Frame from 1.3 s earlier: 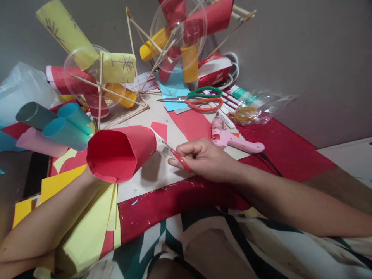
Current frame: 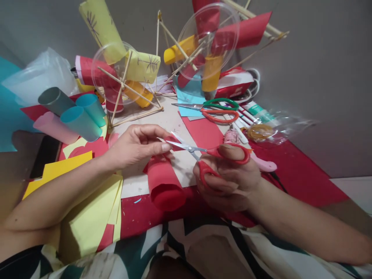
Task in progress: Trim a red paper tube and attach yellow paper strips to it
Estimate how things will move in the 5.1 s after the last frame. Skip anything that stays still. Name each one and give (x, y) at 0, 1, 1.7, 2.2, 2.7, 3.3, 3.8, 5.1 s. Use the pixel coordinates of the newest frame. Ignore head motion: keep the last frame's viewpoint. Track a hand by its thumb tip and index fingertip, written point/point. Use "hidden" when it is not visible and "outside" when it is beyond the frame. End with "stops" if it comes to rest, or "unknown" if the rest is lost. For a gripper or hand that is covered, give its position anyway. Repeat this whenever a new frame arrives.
red paper tube: (164, 181) (149, 201) (150, 172) (162, 165) (177, 146) (174, 149) (167, 146) hidden
small red-handled scissors: (199, 153) (224, 131) (232, 161) (191, 192) (213, 143) (204, 150) (220, 153) (197, 162)
left hand: (173, 147)/(175, 141) (138, 184)/(147, 167) (149, 150)/(146, 156) (158, 140)/(151, 152) (147, 135)/(158, 134) (155, 142)/(164, 137) (148, 136)/(162, 137) unknown
right hand: (217, 146)/(235, 184) (256, 133)/(247, 170) (211, 196)/(190, 183) (182, 194)/(171, 172) (189, 164)/(186, 139) (181, 170)/(179, 146) (191, 177)/(182, 148) (183, 174)/(193, 171)

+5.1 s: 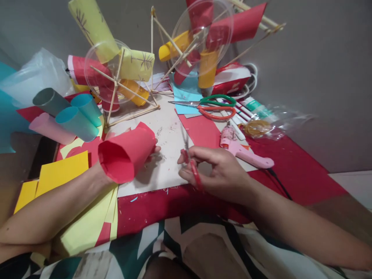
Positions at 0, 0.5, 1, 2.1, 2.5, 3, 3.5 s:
red paper tube: hidden (132, 165) (132, 162) (168, 174) (166, 182) (141, 161) hidden
small red-handled scissors: (191, 160) (182, 150) (176, 155) (187, 183) (194, 203) (237, 151) (173, 161)
right hand: (176, 172)/(186, 169) (167, 162)/(186, 167) (164, 171)/(188, 172) unknown

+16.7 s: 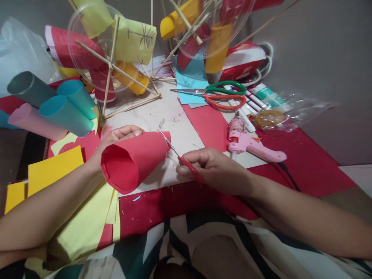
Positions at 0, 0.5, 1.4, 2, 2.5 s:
red paper tube: (135, 160) (134, 159) (133, 165) (129, 142) (127, 127)
small red-handled scissors: (180, 158) (179, 159) (181, 163) (183, 153) (191, 145)
left hand: (143, 134)/(139, 138) (146, 138)/(141, 138) (148, 140)/(144, 142) unknown
right hand: (170, 175)/(203, 174) (170, 176)/(201, 174) (168, 179)/(199, 179) (171, 170)/(202, 171) (181, 160)/(204, 170)

